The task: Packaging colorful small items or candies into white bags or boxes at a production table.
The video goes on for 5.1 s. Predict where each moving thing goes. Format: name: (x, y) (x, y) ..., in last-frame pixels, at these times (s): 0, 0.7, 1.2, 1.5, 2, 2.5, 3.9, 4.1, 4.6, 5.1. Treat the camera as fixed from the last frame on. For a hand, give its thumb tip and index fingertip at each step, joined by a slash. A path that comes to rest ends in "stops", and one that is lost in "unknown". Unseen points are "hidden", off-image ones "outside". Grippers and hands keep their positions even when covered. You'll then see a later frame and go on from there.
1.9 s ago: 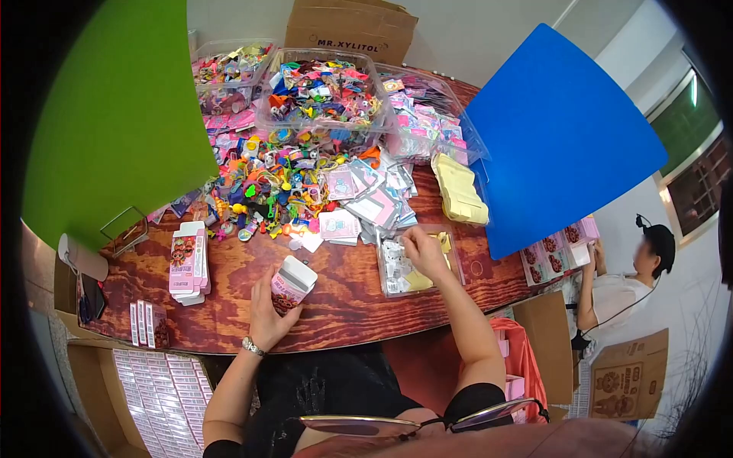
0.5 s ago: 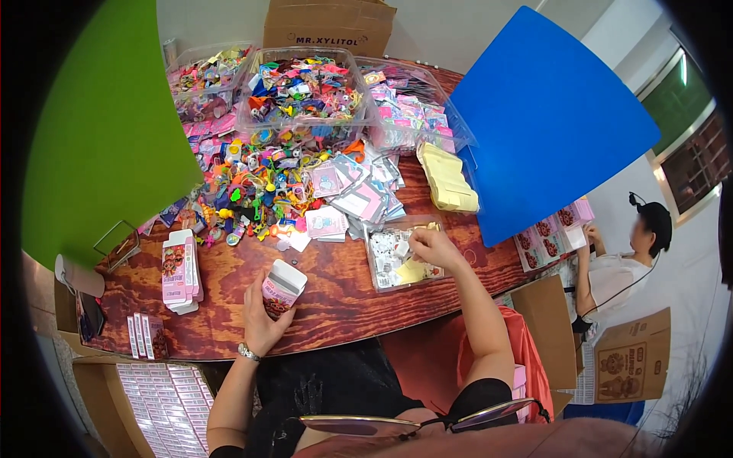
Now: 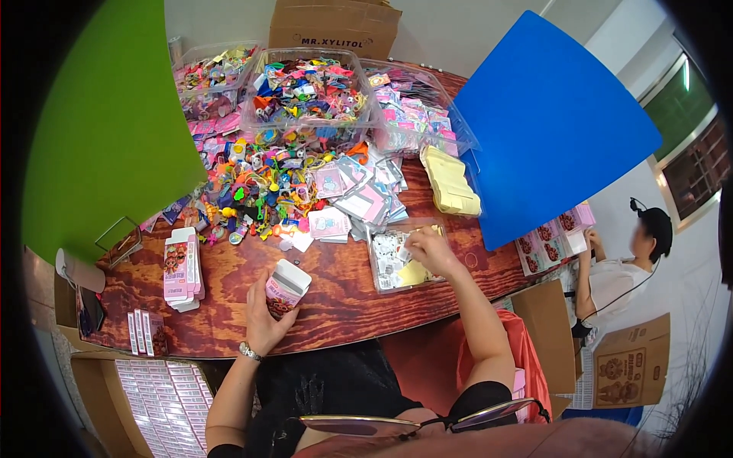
pink printed carton: (285, 290) (295, 285) (271, 290) (273, 294) (263, 301) (261, 302) (262, 304) (251, 311) (163, 335) (155, 337)
small white packet: (405, 253) (323, 267) hidden hidden hidden hidden hidden hidden hidden hidden
left hand: (292, 309)/(266, 270) (304, 303)/(277, 270) (297, 305)/(253, 271) (300, 305)/(267, 280) (291, 308)/(259, 281) (287, 310)/(249, 272) (284, 316)/(254, 281) (280, 322)/(243, 287) (194, 338)/(156, 321) (190, 315)/(157, 299)
right hand: (409, 247)/(408, 238) (328, 267)/(330, 253) (298, 286)/(290, 272) (289, 303)/(281, 286) (287, 293)/(282, 285) (289, 292)/(275, 284) (290, 305)/(280, 294) (277, 311)/(263, 295) (234, 324)/(218, 299) (202, 264)/(211, 240)

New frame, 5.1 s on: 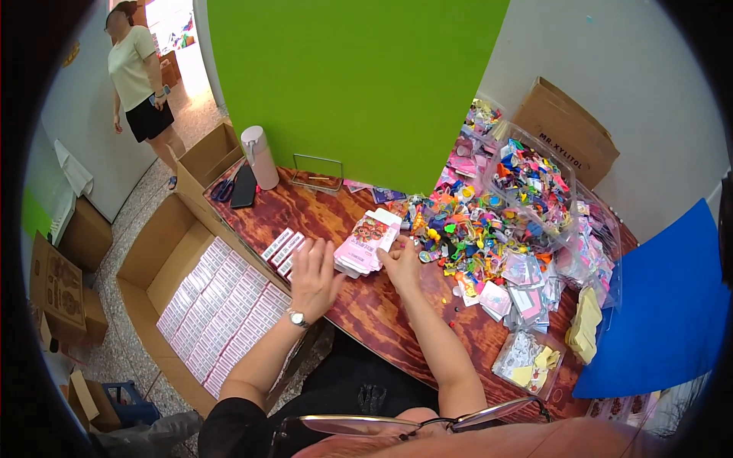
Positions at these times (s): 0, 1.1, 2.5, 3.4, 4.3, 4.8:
pink printed carton: (368, 238) (412, 255) (431, 303) (421, 306) (412, 309) (408, 312)
stack of flat pink cartons: (368, 246) (408, 263) (420, 271) stops
left hand: (341, 276)/(330, 243) (415, 257)/(390, 234) (422, 315)/(430, 286) (421, 319)/(425, 288) (415, 323)/(416, 279) (413, 329)/(423, 290)
right hand: (379, 250)/(398, 239) (419, 267)/(427, 263) (431, 315)/(436, 303) (430, 312)/(431, 300) (430, 317)/(435, 304) (429, 320)/(434, 308)

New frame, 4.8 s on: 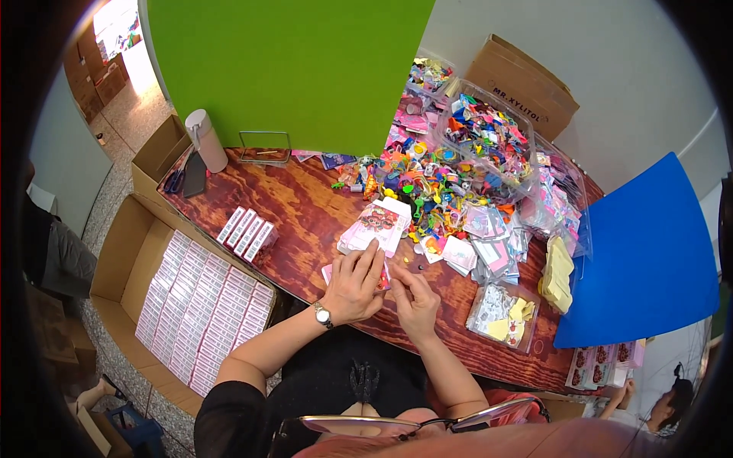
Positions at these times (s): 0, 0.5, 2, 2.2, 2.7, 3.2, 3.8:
pink printed carton: (369, 276) (365, 276) (392, 278) (390, 274) (385, 272) (387, 281) (388, 286)
silver and pink foil sachet: hidden hidden (477, 230) (480, 227) (413, 269) (395, 281) hidden
left hand: (378, 293)/(381, 252) (375, 286)/(377, 246) (396, 303)/(387, 264) (399, 297)/(383, 264) (395, 292)/(378, 260) (387, 300)/(378, 269) (385, 308)/(376, 271)
right hand: (392, 282)/(395, 269) (379, 289)/(393, 262) (479, 244)/(478, 237) (497, 232)/(498, 226) (440, 272)/(439, 261) (404, 296)/(397, 280) (436, 247)/(436, 238)

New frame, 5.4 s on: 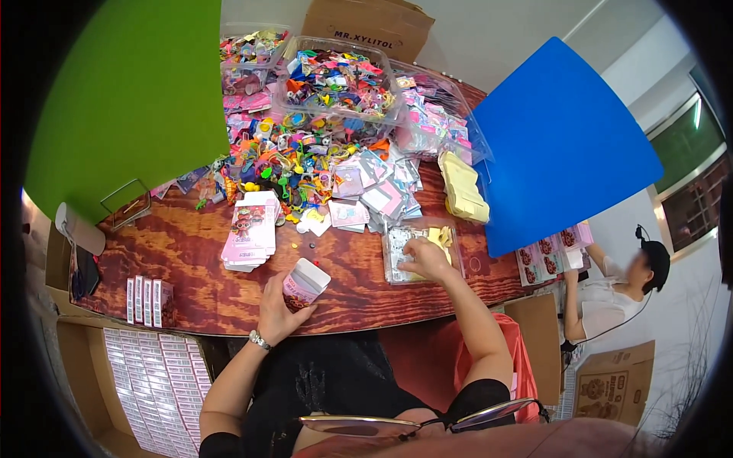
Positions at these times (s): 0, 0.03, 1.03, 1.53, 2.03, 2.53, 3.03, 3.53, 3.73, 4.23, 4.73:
pink printed carton: (304, 285) (304, 285) (302, 286) (303, 284) (303, 284) (303, 282) (304, 279) (298, 273) (294, 274) (301, 283) (292, 290)
right hand: (403, 265)/(409, 252) (402, 265)/(409, 253) (421, 242)/(424, 237) (436, 246)/(434, 234) (439, 261)/(434, 250) (439, 257)/(439, 252) (415, 245)/(416, 238) (316, 279)/(309, 266) (319, 283)/(317, 266) (325, 264)/(315, 262) (308, 282)/(305, 273)

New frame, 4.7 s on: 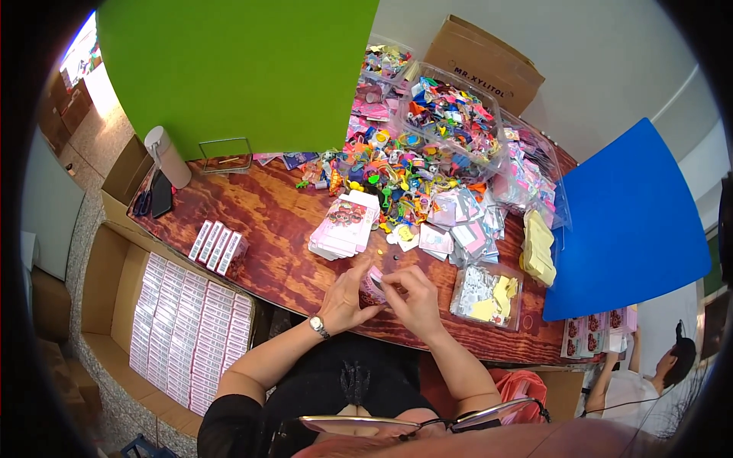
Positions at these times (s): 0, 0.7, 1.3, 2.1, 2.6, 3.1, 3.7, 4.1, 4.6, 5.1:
pink printed carton: (372, 287) (367, 285) (338, 291) (248, 250) (244, 259) stops
pink printed carton: (346, 222) (346, 222) (346, 222) (347, 222) (349, 229) (343, 246) (349, 264) (352, 261) (347, 265) (343, 265)
left hand: (380, 306)/(368, 259) (373, 304)/(354, 251) (344, 310)/(326, 261) (268, 266)/(237, 228) (366, 258)/(322, 214) (363, 272)/(327, 230) (354, 273)/(331, 237) (356, 278)/(344, 246) (354, 278)/(346, 251) (355, 279)/(336, 237)
right hand: (386, 287)/(386, 278) (384, 295)/(382, 274) (349, 296)/(341, 276) (358, 236)/(384, 208) (366, 249)/(367, 244) (359, 282)/(364, 260) (375, 254)/(377, 246) (359, 274)/(362, 258) (365, 265)/(362, 254) (360, 267)/(360, 258)

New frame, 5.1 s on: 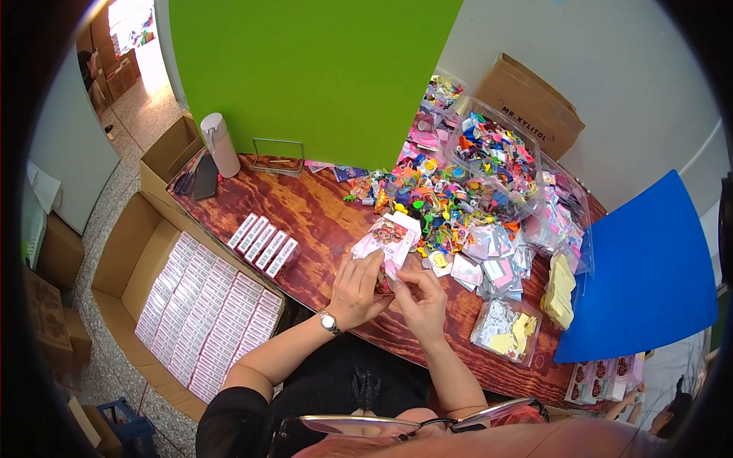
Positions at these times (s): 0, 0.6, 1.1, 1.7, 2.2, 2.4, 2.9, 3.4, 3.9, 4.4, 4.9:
pink printed carton: (381, 279) (377, 283) (374, 286) (383, 294) (389, 294) (389, 297) (387, 282) (387, 286) (386, 288) (392, 298) (395, 300)
silver and pink foil sachet: hidden hidden hidden hidden (486, 246) (488, 246) (428, 275) (402, 288) hidden hidden hidden
left hand: (388, 295)/(380, 252) (379, 297)/(379, 257) (379, 298)/(374, 253) (401, 317)/(382, 260) (400, 321)/(386, 276) (397, 325)/(387, 275) (393, 303)/(378, 271) (390, 299)/(381, 270) (384, 306)/(377, 271) (384, 320)/(379, 279) (387, 322)/(384, 281)
right hand: (397, 284)/(398, 275) (399, 298)/(400, 276) (392, 299)/(398, 272) (406, 292)/(398, 278) (472, 254)/(494, 247) (486, 252)/(495, 254) (456, 286)/(454, 271) (423, 294)/(405, 278) (414, 291)/(410, 276) (441, 224)/(449, 206) (422, 227)/(426, 217)

